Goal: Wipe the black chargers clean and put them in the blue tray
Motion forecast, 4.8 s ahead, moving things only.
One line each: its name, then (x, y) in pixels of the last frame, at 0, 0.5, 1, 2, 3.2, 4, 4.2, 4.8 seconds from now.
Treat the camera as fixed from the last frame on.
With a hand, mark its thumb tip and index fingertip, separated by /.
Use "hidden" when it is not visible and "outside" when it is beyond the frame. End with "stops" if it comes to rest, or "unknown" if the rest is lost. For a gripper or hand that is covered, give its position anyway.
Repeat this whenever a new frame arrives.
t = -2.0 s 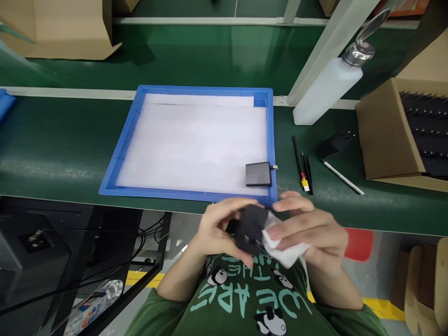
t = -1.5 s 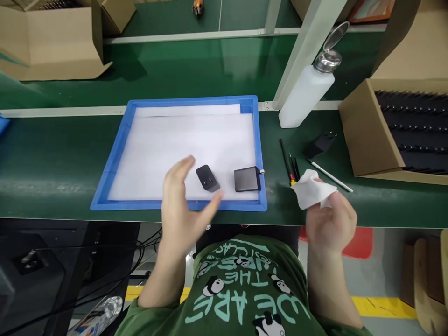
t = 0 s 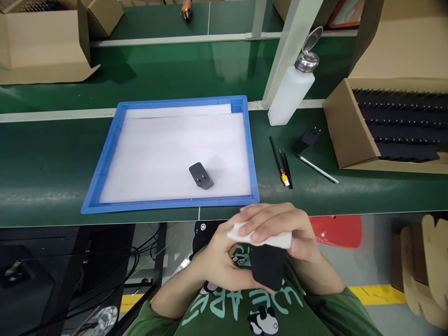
black charger: (268, 263) (255, 242) (258, 234) (244, 213) (246, 239) (259, 253) (254, 243) (253, 225)
white wiping cloth: (259, 237) (281, 248) (286, 286) (304, 237) (280, 287) (334, 265) (346, 260) (292, 205)
left hand: (282, 291)/(275, 236) (274, 293)/(262, 214) (256, 241)/(255, 206) (263, 249)/(241, 193) (262, 272)/(252, 221) (272, 303)/(260, 225) (268, 279)/(253, 212) (266, 266)/(251, 204)
right hand: (281, 246)/(249, 243) (275, 277)/(262, 246) (286, 296)/(266, 301) (324, 234)/(304, 232) (250, 275)/(244, 285) unknown

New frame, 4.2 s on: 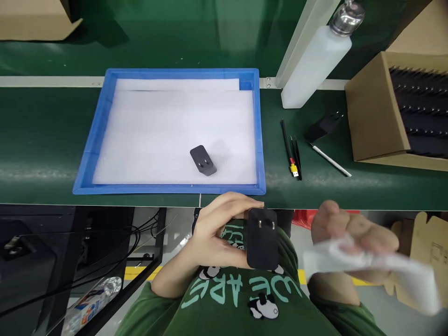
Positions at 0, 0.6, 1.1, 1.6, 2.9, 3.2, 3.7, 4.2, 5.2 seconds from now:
black charger: (262, 239) (261, 219) (249, 198) (245, 169) (243, 171) (241, 171) (242, 170) (244, 175) (249, 188)
white wiping cloth: (371, 266) (309, 200) (307, 245) outside (348, 32) (415, 23) (391, 37) outside hidden
white pump bottle with metal cap: (316, 64) (316, 64) (316, 64) (316, 64) (309, 65) (356, 12) (348, 18) (336, 33) (317, 70)
left hand: (277, 278)/(265, 206) (275, 264)/(262, 196) (259, 214)/(248, 182) (256, 175)/(241, 159) (248, 174)/(236, 158) (251, 173)/(235, 159) (254, 173)/(235, 160) unknown
right hand: (377, 254)/(343, 234) (343, 211)/(310, 175) (317, 266)/(269, 233) outside (356, 8)/(361, 6) outside outside/(390, 4) outside unknown

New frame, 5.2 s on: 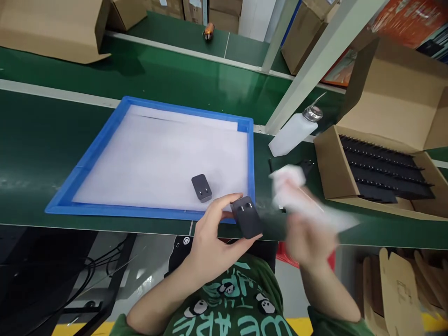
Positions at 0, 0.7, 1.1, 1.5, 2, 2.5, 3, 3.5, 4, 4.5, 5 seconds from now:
black charger: (246, 217) (256, 220) (258, 226) (271, 261) (264, 240) (254, 223) (258, 207) (254, 225) (249, 219) (245, 216) (246, 220)
white wiping cloth: hidden (262, 254) (263, 250) (288, 228) (299, 252) (313, 253) (321, 234) (315, 236) (309, 233) stops
left hand: (253, 229)/(241, 198) (252, 229)/(257, 205) (261, 244)/(263, 211) (286, 304)/(279, 238) (272, 262)/(268, 213) (263, 251)/(261, 198) (266, 239)/(269, 180) (268, 273)/(262, 200) (260, 261)/(255, 195) (253, 247)/(253, 191) (257, 255)/(255, 193)

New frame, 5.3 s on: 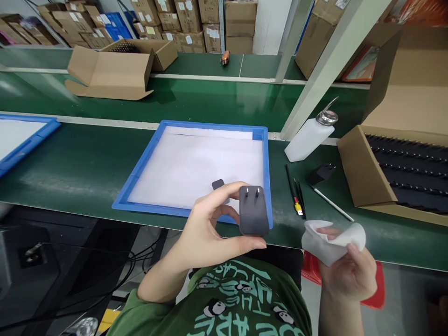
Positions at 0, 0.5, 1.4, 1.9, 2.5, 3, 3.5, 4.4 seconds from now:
black charger: (253, 211) (253, 211) (254, 218) (274, 232) (262, 231) (269, 236) (271, 243) (272, 263)
white wiping cloth: (332, 241) (315, 236) (276, 224) (296, 236) (275, 223) (279, 215) (283, 218) (295, 254)
left hand: (263, 245)/(258, 189) (264, 246)/(256, 192) (245, 212)/(262, 210) (270, 264)/(275, 214) (263, 244)/(261, 215) (277, 257)/(267, 218) (284, 266)/(267, 219) (281, 277)/(273, 232)

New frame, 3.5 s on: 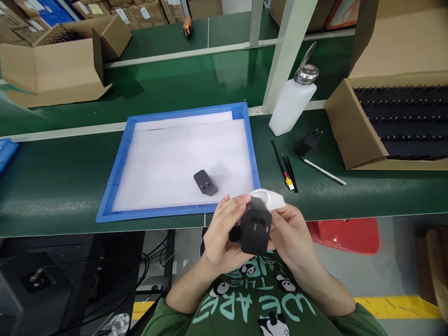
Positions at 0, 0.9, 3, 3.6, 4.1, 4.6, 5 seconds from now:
black charger: (205, 183) (205, 183) (205, 183) (205, 189) (279, 213) (258, 227) (270, 221)
black charger: (255, 228) (258, 248) hidden hidden hidden hidden hidden
white wiping cloth: (269, 199) (280, 237) (272, 177) stops
left hand: (273, 247)/(245, 206) (271, 258)/(255, 218) unknown
right hand: (264, 206)/(258, 213) (279, 237)/(265, 222) unknown

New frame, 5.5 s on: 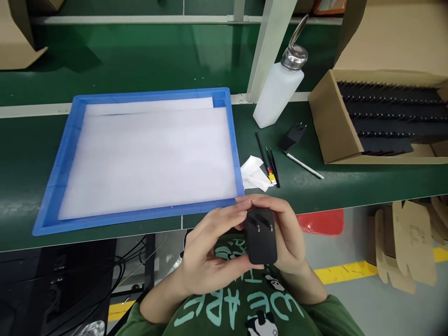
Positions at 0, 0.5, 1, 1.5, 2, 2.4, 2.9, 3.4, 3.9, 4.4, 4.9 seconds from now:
black charger: (261, 235) (262, 241) (263, 240) (260, 233) (254, 233) (251, 235) (248, 215) (248, 210) (240, 211) (235, 210) (232, 207)
left hand: (260, 266)/(243, 216) (261, 270)/(247, 225) (263, 274)/(243, 222) (265, 280)/(243, 215) (252, 268)/(234, 212) (244, 235)/(234, 210) (220, 206)/(234, 219) (226, 201)/(254, 212) (228, 208)/(248, 218) (222, 213)/(240, 213) (224, 211)/(237, 209)
right hand: (267, 218)/(255, 202) (267, 226)/(259, 207) (267, 223)/(254, 206) (268, 219)/(251, 208) (262, 222)/(245, 211) (260, 221)/(245, 208) (268, 220)/(264, 200) (273, 216)/(267, 198) (262, 203)/(256, 196) (252, 195)/(242, 193) (260, 209)/(250, 184)

